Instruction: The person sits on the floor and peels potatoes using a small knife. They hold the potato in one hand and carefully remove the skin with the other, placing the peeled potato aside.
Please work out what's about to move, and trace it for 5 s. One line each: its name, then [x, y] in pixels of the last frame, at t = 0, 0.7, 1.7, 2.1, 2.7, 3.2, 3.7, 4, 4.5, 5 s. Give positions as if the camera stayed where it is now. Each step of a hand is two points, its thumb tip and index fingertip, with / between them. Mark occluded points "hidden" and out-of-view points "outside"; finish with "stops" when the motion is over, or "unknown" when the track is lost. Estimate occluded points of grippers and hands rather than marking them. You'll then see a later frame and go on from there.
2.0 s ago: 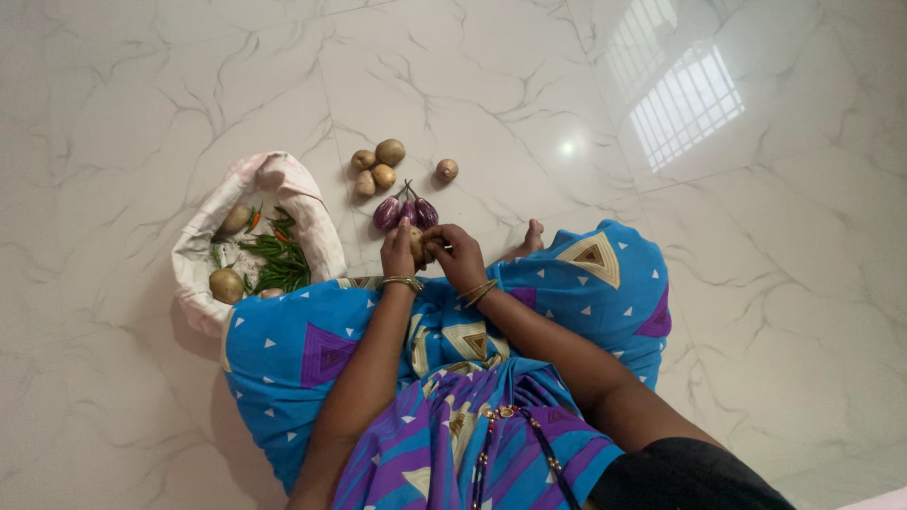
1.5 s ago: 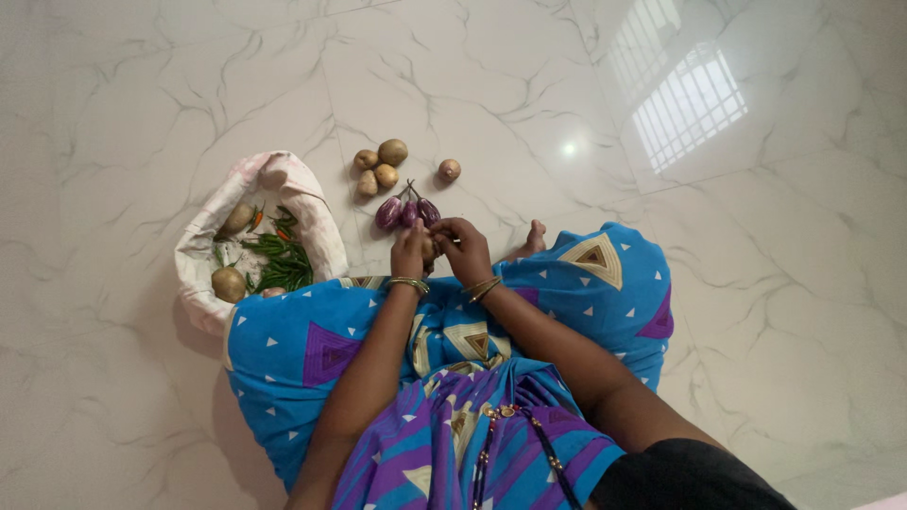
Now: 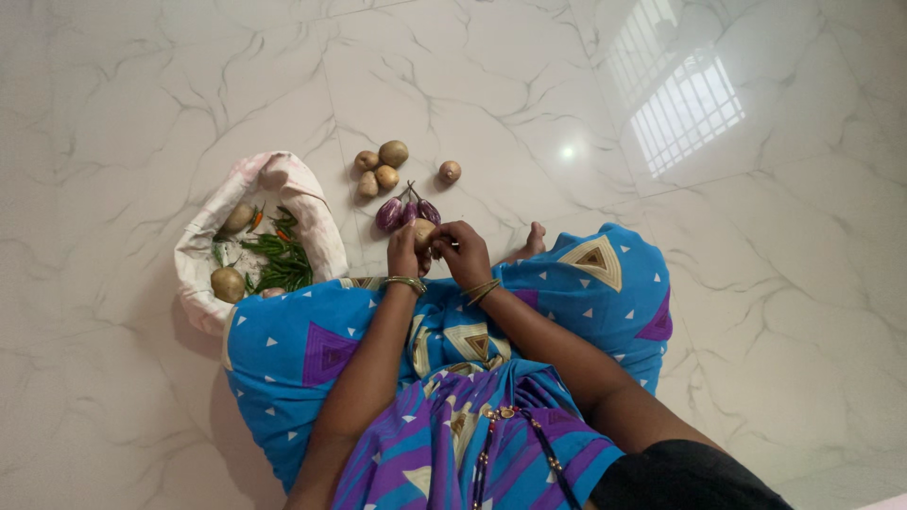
round light-brown potato: [422, 235] [418, 241] [439, 249] [425, 238] [426, 236] [422, 239] [433, 243] [421, 237] [418, 239] [431, 243]
left hand: [409, 222]/[423, 233] [404, 218]/[415, 224] [427, 217]/[437, 226] [409, 212]/[416, 215] [413, 215]/[424, 222] [407, 213]/[418, 223] [418, 218]/[431, 224] [398, 216]/[418, 217] [391, 214]/[407, 215] [410, 216]/[431, 222]

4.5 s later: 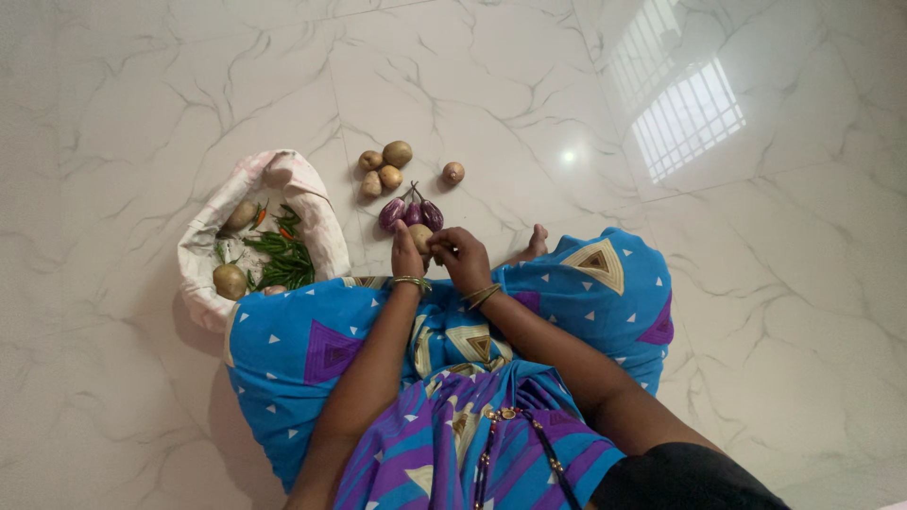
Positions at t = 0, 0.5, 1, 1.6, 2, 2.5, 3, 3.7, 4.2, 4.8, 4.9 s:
left hand: [393, 214]/[409, 215] [412, 216]/[433, 222] [385, 217]/[414, 224] [390, 225]/[410, 228] [403, 222]/[427, 232] [407, 219]/[432, 229] [407, 219]/[433, 242] [409, 220]/[436, 245] [392, 217]/[422, 236] [387, 218]/[421, 237] [399, 216]/[427, 238]
right hand: [434, 249]/[433, 242] [447, 232]/[446, 225] [439, 245]/[433, 237] [432, 254]/[431, 245] [441, 239]/[440, 231] [445, 236]/[443, 228] [445, 237]/[443, 229] [447, 235]/[446, 226] [436, 245]/[435, 238] [432, 251]/[432, 244] [438, 244]/[436, 237]

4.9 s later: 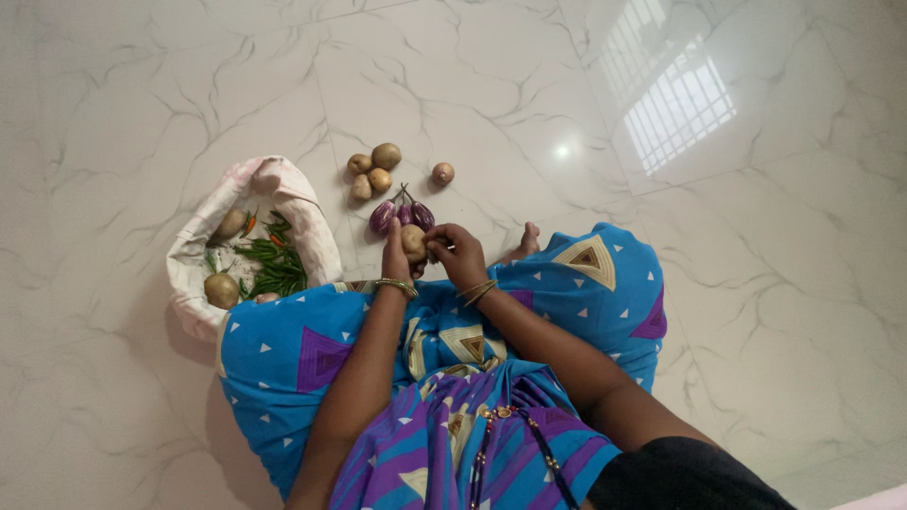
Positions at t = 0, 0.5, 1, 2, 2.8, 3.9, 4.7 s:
left hand: [391, 217]/[419, 239] [388, 217]/[409, 235] [402, 214]/[417, 220] [416, 219]/[428, 224] [423, 221]/[433, 234] [414, 222]/[420, 228] [406, 215]/[405, 212]

